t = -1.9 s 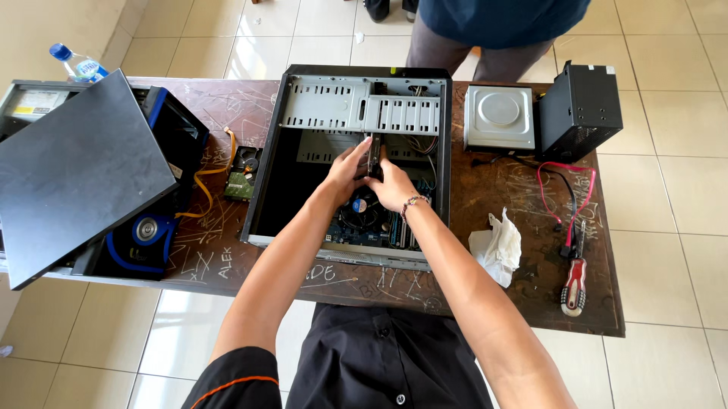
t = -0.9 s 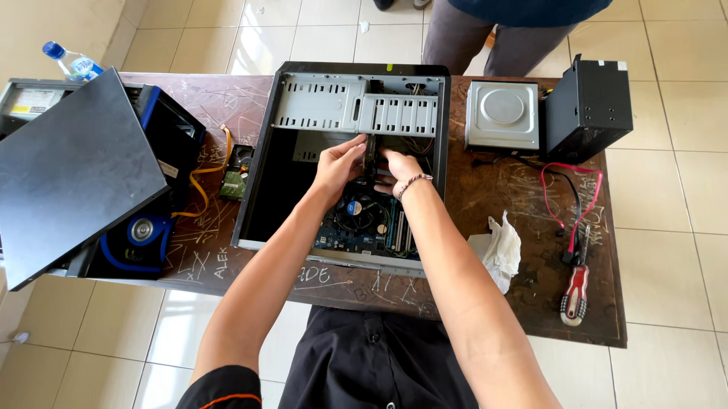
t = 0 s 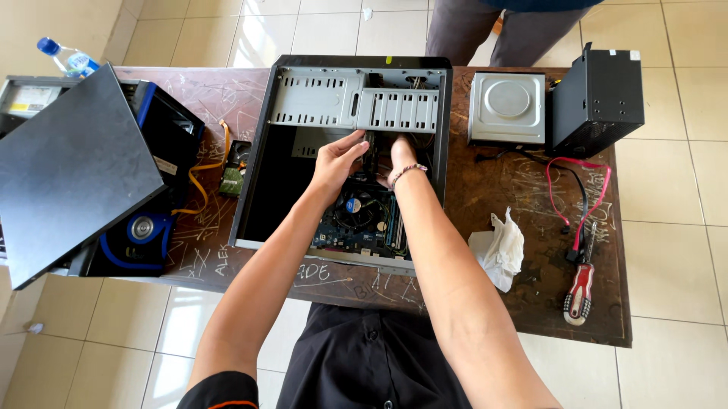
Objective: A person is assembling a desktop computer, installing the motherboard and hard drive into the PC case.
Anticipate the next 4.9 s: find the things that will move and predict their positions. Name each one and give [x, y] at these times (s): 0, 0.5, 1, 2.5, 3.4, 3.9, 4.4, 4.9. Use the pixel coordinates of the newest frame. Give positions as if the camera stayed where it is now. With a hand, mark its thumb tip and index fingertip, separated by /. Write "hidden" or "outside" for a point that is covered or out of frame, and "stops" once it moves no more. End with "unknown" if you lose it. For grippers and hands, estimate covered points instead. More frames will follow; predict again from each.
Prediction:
left hand: [367, 144]/[360, 130] [368, 144]/[361, 131] [370, 154]/[360, 128] [372, 150]/[363, 135] [367, 148]/[367, 115] [373, 144]/[371, 106] [379, 106]/[374, 88] [368, 94]/[377, 88]
right hand: [403, 138]/[389, 142] [385, 123]/[376, 142] [393, 124]/[377, 135] [391, 131]/[380, 135] [387, 131]/[381, 138] [378, 128]/[374, 129] [386, 142]/[381, 139] [387, 144]/[383, 147]

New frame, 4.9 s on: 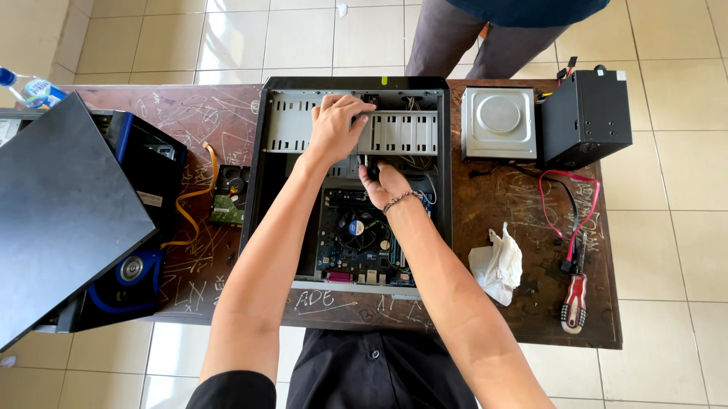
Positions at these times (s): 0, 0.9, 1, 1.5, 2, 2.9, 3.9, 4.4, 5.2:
small screw: hidden hidden hidden hidden hidden hidden [533, 255] [503, 245] [388, 171]
left hand: [364, 118]/[373, 111] [363, 120]/[372, 109] [362, 120]/[370, 105] [362, 129]/[371, 109] [365, 133]/[373, 109] [367, 132]/[374, 109] [398, 133]/[406, 110] [503, 240]/[512, 237] [390, 173]/[390, 169]
right hand: [381, 161]/[376, 162] [386, 163]/[383, 168] [384, 167]/[384, 174] [415, 180]/[423, 171] [463, 199]/[474, 184] [558, 277]/[562, 269] [539, 265]/[535, 252] [490, 254]/[491, 240] [556, 287]/[583, 275]

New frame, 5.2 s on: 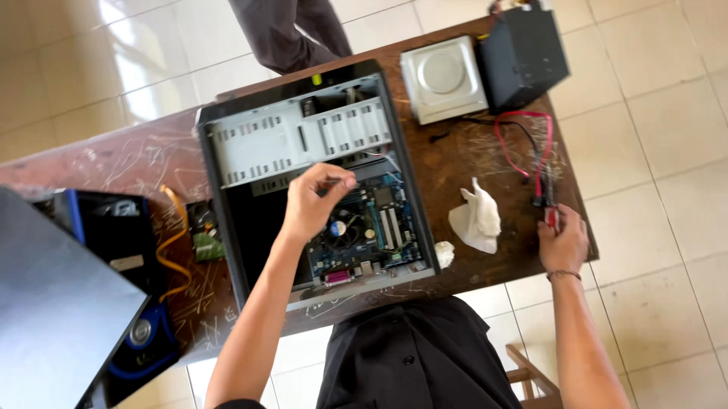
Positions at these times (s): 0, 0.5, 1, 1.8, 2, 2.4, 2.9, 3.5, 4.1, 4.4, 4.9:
red and white screwdriver: [553, 220] [582, 219] [421, 192] [325, 166] [327, 165] [329, 165] [330, 166] [366, 123] [348, 123] [342, 124] [334, 119]
small screw: [351, 180] hidden hidden [313, 124] [320, 127] stops
left hand: [354, 181]/[353, 177] [289, 124]/[291, 125] [302, 116]/[301, 118] [309, 124]/[311, 124] [315, 130]/[317, 128] [318, 132]/[322, 129] [311, 134]/[316, 123] [324, 153]/[317, 133] stops
right hand: [535, 224]/[557, 207] [592, 228]/[593, 202] [408, 214]/[407, 173] [311, 165]/[321, 146] [312, 166]/[326, 144] [313, 167]/[327, 144] [314, 167]/[328, 144] [348, 121]/[352, 116] [328, 120]/[335, 118] [321, 122]/[330, 120] [313, 122]/[321, 118]

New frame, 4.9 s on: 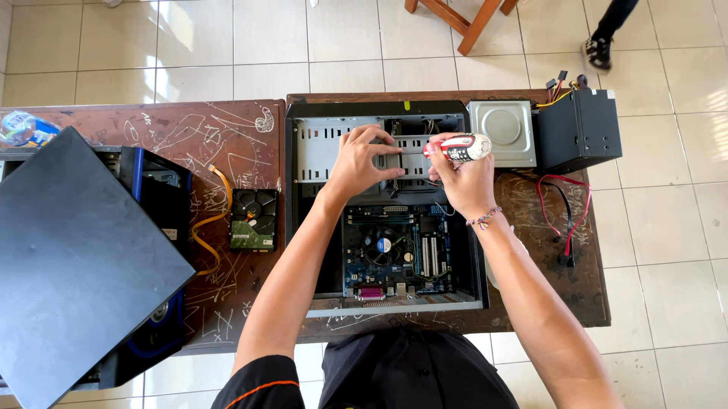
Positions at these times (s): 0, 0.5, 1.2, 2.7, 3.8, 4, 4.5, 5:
red and white screwdriver: [453, 148] [441, 130] [415, 105] [413, 107] [409, 106] [413, 98] [419, 108] [419, 116]
left hand: [402, 174]/[400, 153] [398, 160]/[400, 149] [440, 116]/[415, 88] [408, 111]/[408, 92] [423, 123]/[411, 100] [416, 116]/[404, 92] [427, 127]/[416, 98] [427, 141]/[422, 104]
right hand: [427, 145]/[430, 143] [417, 132]/[423, 134] [408, 124]/[425, 131] [410, 106]/[397, 75] [378, 93]/[435, 88] [400, 98]/[402, 58] [392, 119]/[429, 96] [405, 134]/[431, 106]

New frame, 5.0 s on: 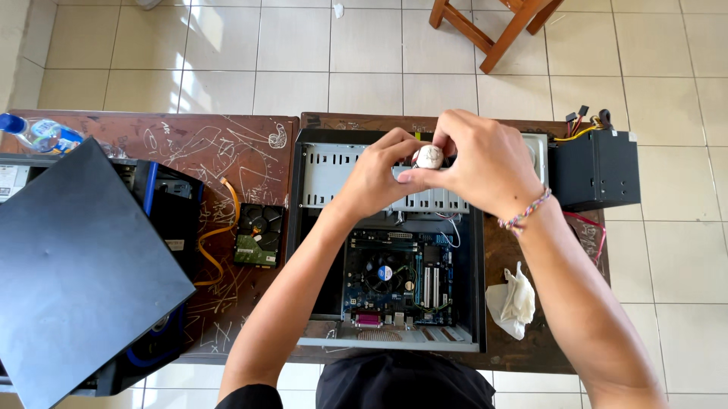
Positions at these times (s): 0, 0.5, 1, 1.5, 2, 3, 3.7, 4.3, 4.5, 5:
red and white screwdriver: [425, 160] [433, 153] [430, 156] [429, 158] [424, 165] [435, 172] [427, 156] [424, 155] [422, 160] [417, 157]
left hand: [433, 184]/[430, 146] [434, 180]/[438, 145] [430, 177]/[442, 142] [423, 175]/[439, 150] [425, 181]/[438, 145] [427, 184]/[453, 162] [421, 174]/[446, 145] [421, 177]/[438, 155] [419, 179]/[440, 156] [415, 178]/[430, 156]
right hand: [409, 179]/[438, 152] [419, 160]/[441, 142] [429, 170]/[437, 138] [429, 165]/[429, 149] [425, 173]/[425, 139] [426, 173]/[461, 159] [421, 165]/[436, 136] [416, 167]/[423, 129] [402, 164]/[426, 142] [396, 165]/[429, 142]

